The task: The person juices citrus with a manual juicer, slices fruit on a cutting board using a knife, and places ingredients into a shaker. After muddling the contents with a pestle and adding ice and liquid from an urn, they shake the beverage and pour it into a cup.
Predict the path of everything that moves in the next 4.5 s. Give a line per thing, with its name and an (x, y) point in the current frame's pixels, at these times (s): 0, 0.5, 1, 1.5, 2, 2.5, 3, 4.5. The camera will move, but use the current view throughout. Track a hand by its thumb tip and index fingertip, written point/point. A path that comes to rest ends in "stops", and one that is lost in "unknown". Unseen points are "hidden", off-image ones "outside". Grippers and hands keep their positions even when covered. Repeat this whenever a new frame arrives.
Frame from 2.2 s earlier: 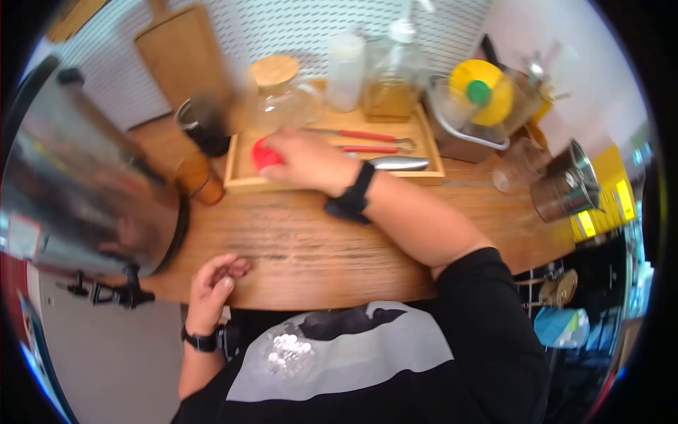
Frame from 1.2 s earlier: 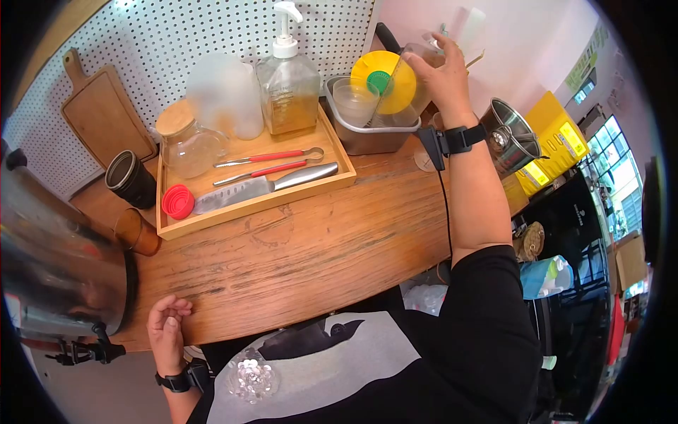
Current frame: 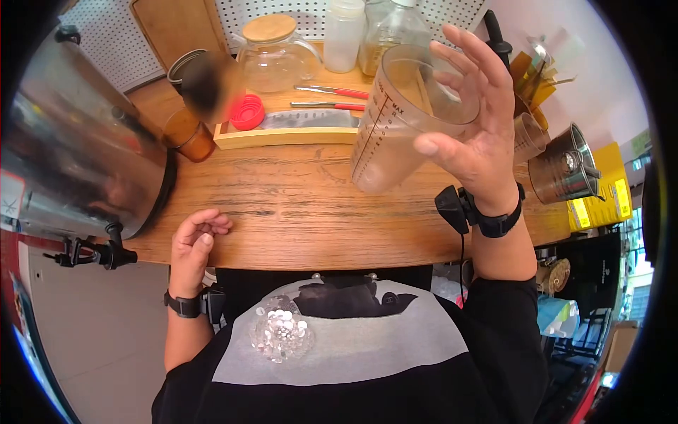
left hand: (208, 237)/(215, 210) (246, 289)/(240, 269) (264, 277)/(264, 276) unknown
right hand: (417, 147)/(464, 32) (484, 174)/(497, 129) (431, 283)/(429, 262) (432, 238)/(437, 227) (425, 243)/(435, 236) (329, 249)/(323, 234) (332, 247)/(327, 232) (348, 309)/(345, 296)

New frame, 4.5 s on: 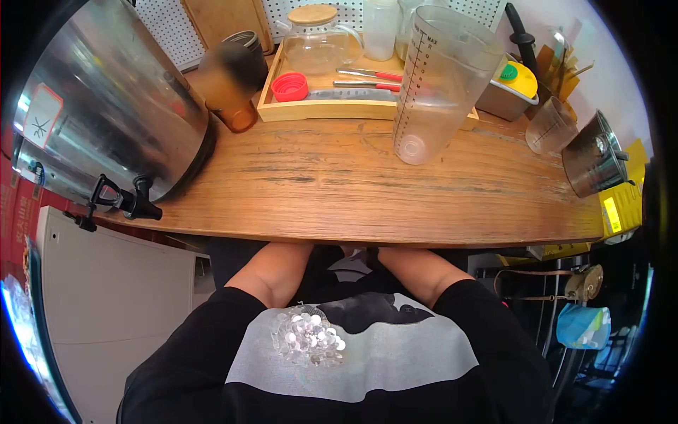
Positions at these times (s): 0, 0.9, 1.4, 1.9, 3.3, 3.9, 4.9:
tall clear graduated shaker cup: (440, 87) (440, 87) (440, 87) (440, 87) (440, 87) (506, 102) (541, 110)
wooden cutting board with handle: (227, 21) (227, 21) (227, 21) (233, 11) (171, 91) (314, 188) (389, 194)
right hand: (380, 308)/(378, 294) (390, 271)/(388, 254) (408, 236)/(404, 219) (429, 222)/(426, 205) (544, 147)/(545, 67) (554, 100)/(561, 94) (522, 166)/(530, 134)

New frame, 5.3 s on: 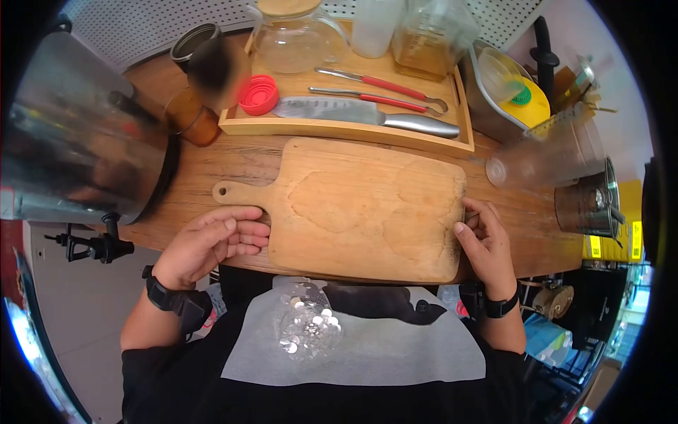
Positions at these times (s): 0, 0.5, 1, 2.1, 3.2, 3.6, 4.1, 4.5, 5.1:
red plastic cap: (258, 94) (258, 94) (268, 83) (333, 206) (323, 223) stops
steel kitchen knife: (367, 116) (367, 116) (361, 113) (414, 184) (354, 218) (348, 218) stops
left hand: (230, 218)/(258, 212) (271, 109)/(271, 68) (269, 100)/(264, 73) (344, 220)/(341, 164) (332, 256)/(312, 222) (331, 253)/(307, 219) (330, 249)/(304, 216) (328, 246)/(301, 218) (327, 242)/(315, 213)
right hand: (457, 227)/(463, 202) (434, 148)/(437, 125) (399, 124)/(405, 115) (442, 244)/(436, 213) (399, 266)/(388, 226) (396, 266)/(383, 229) stops

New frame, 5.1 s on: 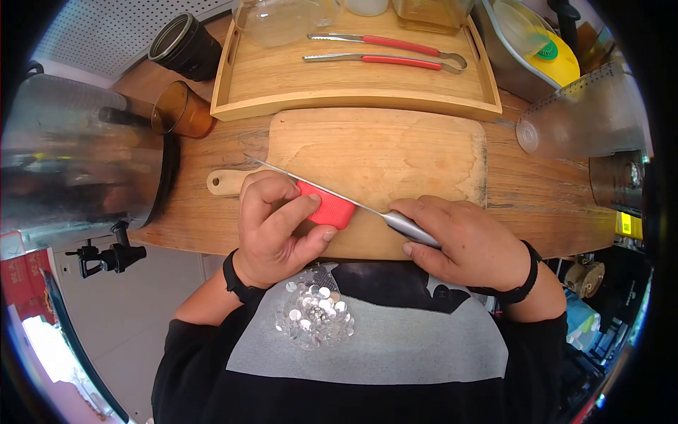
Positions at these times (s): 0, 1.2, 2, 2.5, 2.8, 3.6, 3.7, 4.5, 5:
left hand: (335, 230)/(317, 200) (324, 225)/(319, 198) stops

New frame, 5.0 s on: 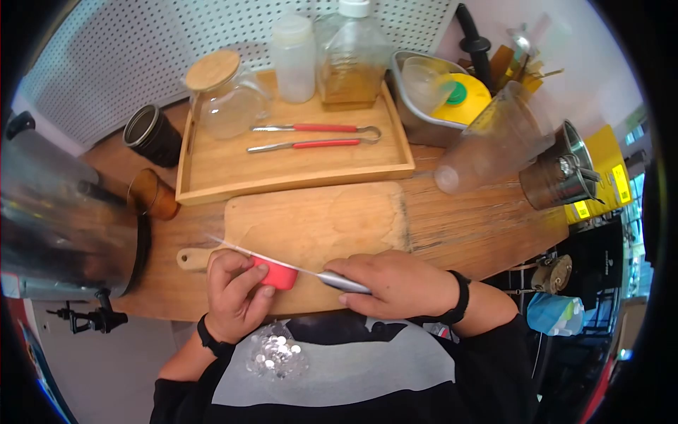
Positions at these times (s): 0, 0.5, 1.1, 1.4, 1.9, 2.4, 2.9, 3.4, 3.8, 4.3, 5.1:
right hand: (346, 301)/(329, 271) (348, 299)/(337, 277) (345, 299)/(337, 274) (346, 300)/(342, 278) (347, 304)/(328, 274) stops

